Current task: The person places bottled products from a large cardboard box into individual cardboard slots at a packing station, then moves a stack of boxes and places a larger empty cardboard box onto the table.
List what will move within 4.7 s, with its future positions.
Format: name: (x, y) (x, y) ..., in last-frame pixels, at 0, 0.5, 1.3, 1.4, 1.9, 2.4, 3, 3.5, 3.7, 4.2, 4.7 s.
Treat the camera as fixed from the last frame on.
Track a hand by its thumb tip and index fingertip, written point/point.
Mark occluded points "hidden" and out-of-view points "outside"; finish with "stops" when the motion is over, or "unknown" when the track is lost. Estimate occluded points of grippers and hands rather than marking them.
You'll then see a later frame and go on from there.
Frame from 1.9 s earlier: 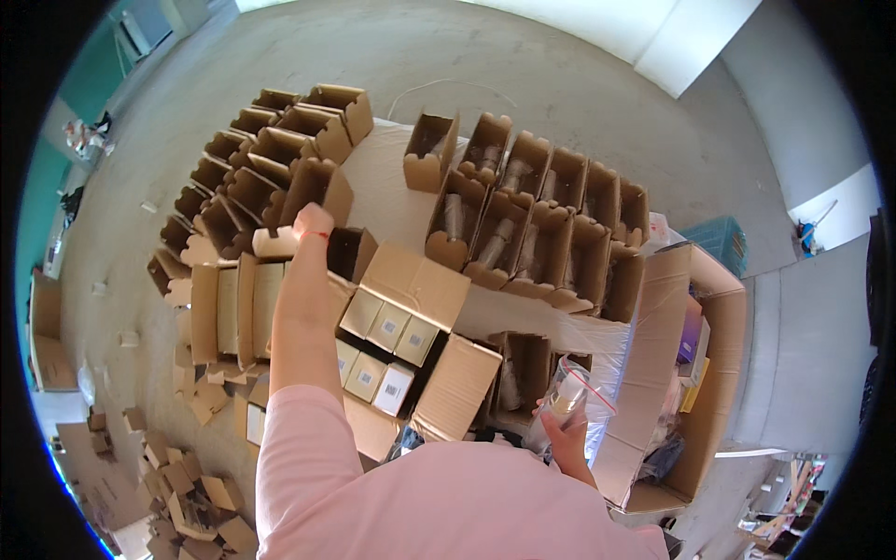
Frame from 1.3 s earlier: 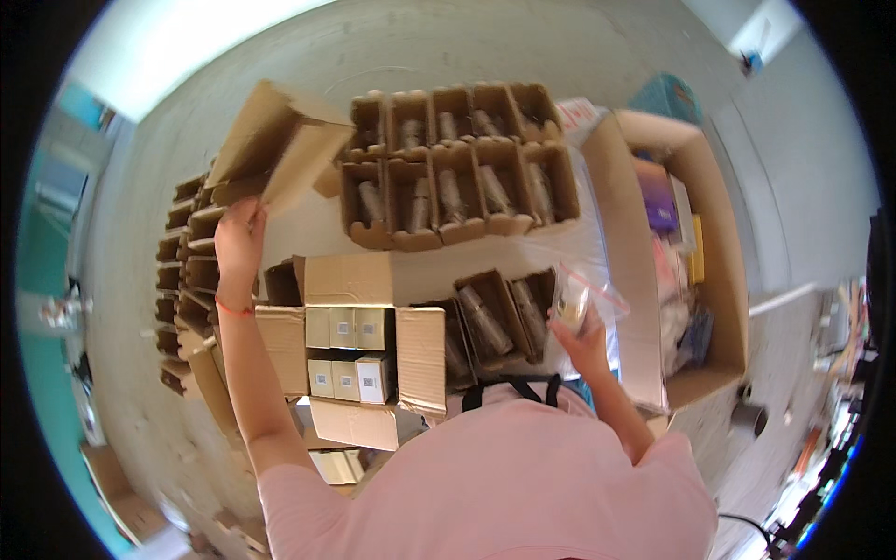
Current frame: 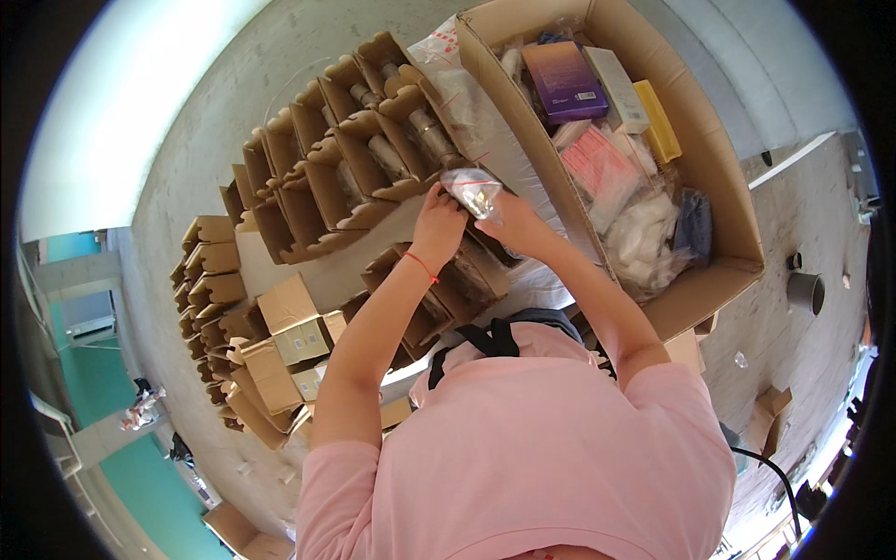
bottle in clear zip bag: (476, 195) (484, 208) (494, 226) stops
pale green product box: (615, 88) (615, 88) (618, 86) (630, 65) (555, 64) (579, 51) (670, 53) (611, 44) stops
purple product box: (564, 81) (564, 81) (564, 81) (564, 81) (564, 81) (572, 91) (629, 77) (606, 66) stops
clear bag of white items: (644, 241) (644, 241) (644, 241) (644, 241) (644, 241) (644, 241) (644, 241) (644, 241) (644, 241) (643, 234) (695, 226)
left hand: (457, 219)/(457, 220) (454, 228)/(463, 217) (427, 280)/(433, 263) (425, 280)/(430, 264) (434, 270)/(429, 245) (425, 266)/(420, 247) (429, 266)/(430, 248) (426, 269)/(428, 256) (430, 269)/(434, 257) (440, 269)/(445, 257) (431, 283)/(436, 272)
right hand: (484, 220)/(489, 195) (468, 219)/(469, 207) (622, 115)/(659, 117) (629, 101)/(663, 108) (578, 98)/(593, 110) (610, 85)/(612, 98) (688, 112)/(671, 111) (658, 126)/(664, 130) (661, 179)/(675, 177) (618, 231)/(653, 205) (714, 220)/(714, 217)

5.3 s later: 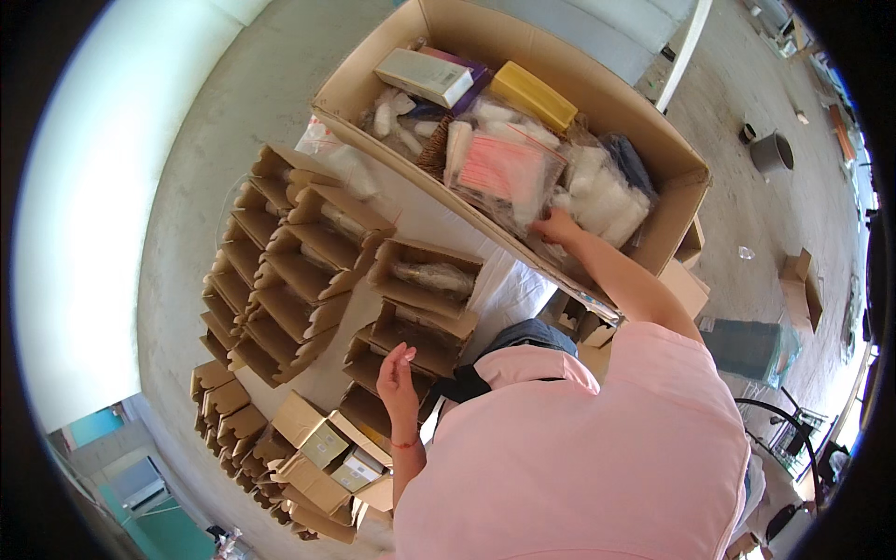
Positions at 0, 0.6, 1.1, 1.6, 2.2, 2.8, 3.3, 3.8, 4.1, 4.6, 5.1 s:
pale green product box: (424, 76) (424, 76) (424, 76) (424, 76) (424, 76) (407, 61) (458, 70) (529, 90) (519, 94) (444, 65) (401, 51)
purple product box: (466, 77) (466, 77) (466, 77) (466, 77) (466, 77) (438, 80) (443, 50) (445, 73) (445, 73) (445, 73) (451, 86)
clear bag of pink items: (503, 169) (482, 143) (471, 112) (479, 151) stops
left hand: (404, 358)/(404, 345) (417, 361)/(418, 349) (418, 363)/(420, 351) (424, 362)/(425, 349) (420, 358)/(421, 347) (421, 360)/(421, 347) (417, 380)/(413, 368) (416, 377)/(417, 365) (407, 355)/(409, 343) (402, 350)/(403, 338) (397, 353)/(398, 342)
right hand: (528, 220)/(533, 220) (511, 174)/(513, 179) (484, 139)/(489, 145) (524, 190)/(539, 180) (491, 113)/(502, 99) (481, 47)/(479, 61) (499, 65)/(496, 68) (534, 98)/(548, 78) (553, 120)/(579, 99) (546, 105)/(549, 95) (469, 71)/(493, 75)

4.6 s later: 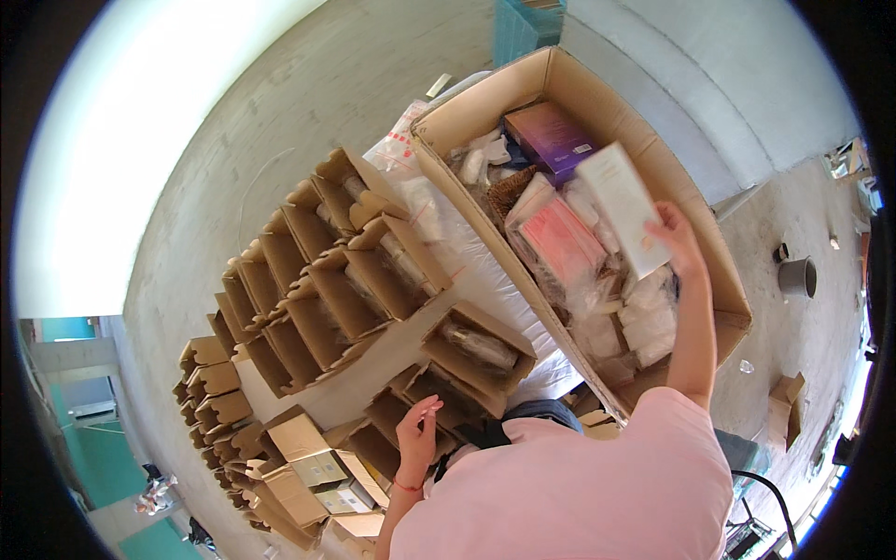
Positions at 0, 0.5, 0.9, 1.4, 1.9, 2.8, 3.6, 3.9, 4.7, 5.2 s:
pale green product box: (624, 209) (551, 127) (570, 126) (458, 459) (301, 476) (406, 520) (479, 506) (497, 518) (511, 508) (523, 396)
purple product box: (552, 139) (552, 156) (560, 153) (427, 349) (298, 416) (330, 482) (490, 463) (501, 477) (535, 478) (553, 382)
left hand: (432, 410)/(436, 398) (428, 412)/(431, 401) (425, 416)/(426, 403) (405, 446)/(419, 392) (294, 470)/(290, 446) (339, 471)/(324, 451) (460, 513)/(458, 485) (476, 505)/(468, 479) (510, 502)/(482, 474) (525, 449)/(504, 439)
right hand: (643, 221)/(646, 206) (574, 147)/(591, 155) (601, 137)/(597, 144) (475, 443)/(513, 369) (535, 468)/(540, 457) (561, 433)/(564, 430) (551, 470)/(550, 450) (514, 520)/(525, 475) (524, 500)/(545, 462) (526, 405)/(545, 376)

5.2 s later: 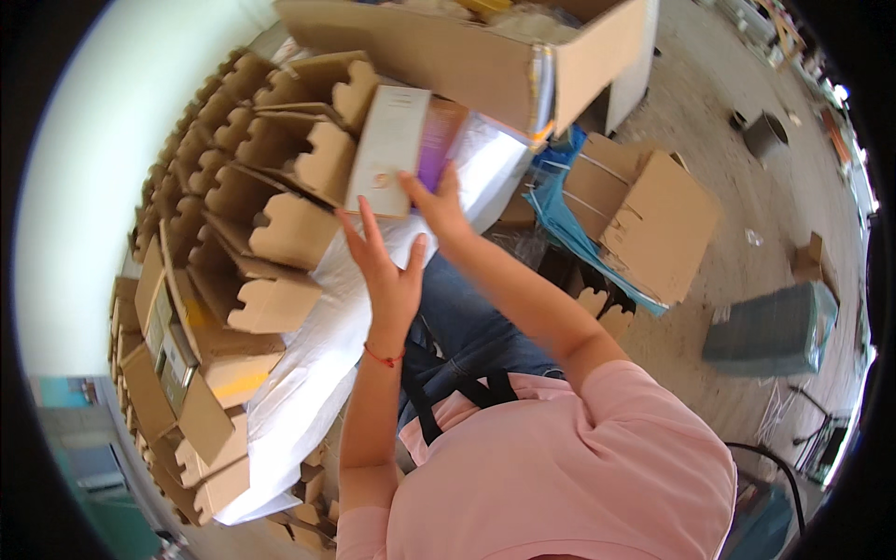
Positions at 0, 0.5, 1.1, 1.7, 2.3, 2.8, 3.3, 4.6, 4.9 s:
purple product box: (438, 146) (404, 172) stops
open carton of six upright product boxes: (179, 357) (179, 357) (179, 357) (179, 357) (179, 357) (179, 357) (179, 357) (202, 408) (331, 503)
left hand: (419, 236)/(363, 199) (476, 205)/(467, 164) (467, 191)/(445, 177) (453, 192)/(422, 166) (461, 189)/(435, 167) (465, 190)/(458, 177) (484, 205)/(469, 173) (237, 478)/(231, 459) (377, 512)/(382, 504)
right hand: (405, 175)/(436, 159) (503, 223)/(507, 213) (489, 218)/(496, 219) (485, 240)/(494, 238) (487, 247)/(497, 243) (476, 253)/(482, 245) (505, 201)/(502, 183) (255, 301)/(259, 289) (304, 411)/(277, 388)

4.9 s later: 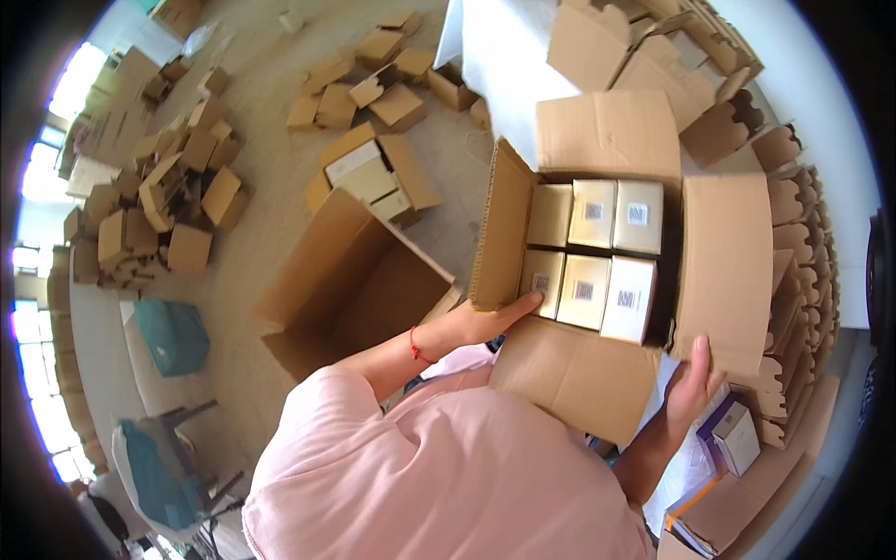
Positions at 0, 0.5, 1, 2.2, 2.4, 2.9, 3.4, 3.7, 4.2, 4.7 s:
open carton of six upright product boxes: (595, 259) (420, 127) (359, 165) (379, 152) stops
large empty cardboard box: (361, 297) (361, 297) (361, 297) (371, 275) (367, 265) (340, 285) (384, 271) (404, 212) outside hidden
left hand: (533, 284)/(530, 287) (408, 179)/(411, 180) (377, 197)/(380, 195) (440, 243)/(436, 242) (431, 258)/(430, 254) (371, 278)/(371, 276) (380, 308)/(375, 305) (384, 280)/(374, 270) (395, 98)/(372, 88) outside
right hand: (702, 340)/(721, 316) (638, 278)/(636, 255) (620, 354)/(621, 342) (599, 348)/(605, 335) (595, 347)/(602, 335) (632, 276)/(637, 260) (658, 161)/(652, 151) (663, 155)/(653, 150) (724, 118)/(715, 110) (724, 148)/(718, 138)

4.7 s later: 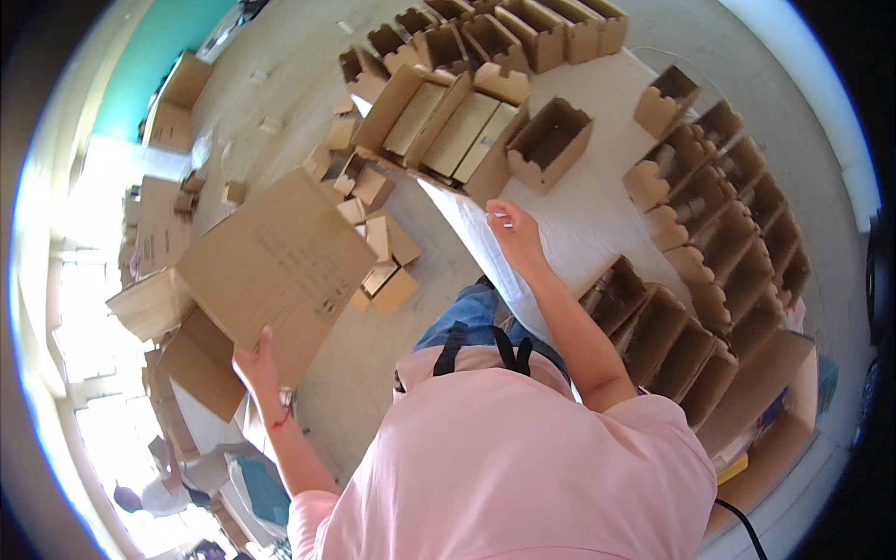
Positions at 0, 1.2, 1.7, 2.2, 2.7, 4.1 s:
large empty cardboard box: (259, 294) (269, 171) (258, 146) (291, 52) (574, 132) (544, 123)
open carton of flat gold product boxes: (472, 136) (472, 136) (481, 141) (636, 123) (776, 411) (746, 342)
left hand: (267, 328)/(257, 320) (228, 215)/(222, 210) (211, 191)/(204, 193) (158, 150)/(154, 132) (405, 55)/(432, 28) (323, 216)/(397, 129)
right hand: (494, 215)/(497, 202) (590, 81)/(608, 87) (505, 161)/(510, 166) (683, 185)/(684, 180) (742, 465)/(749, 457) (727, 409)/(733, 398)

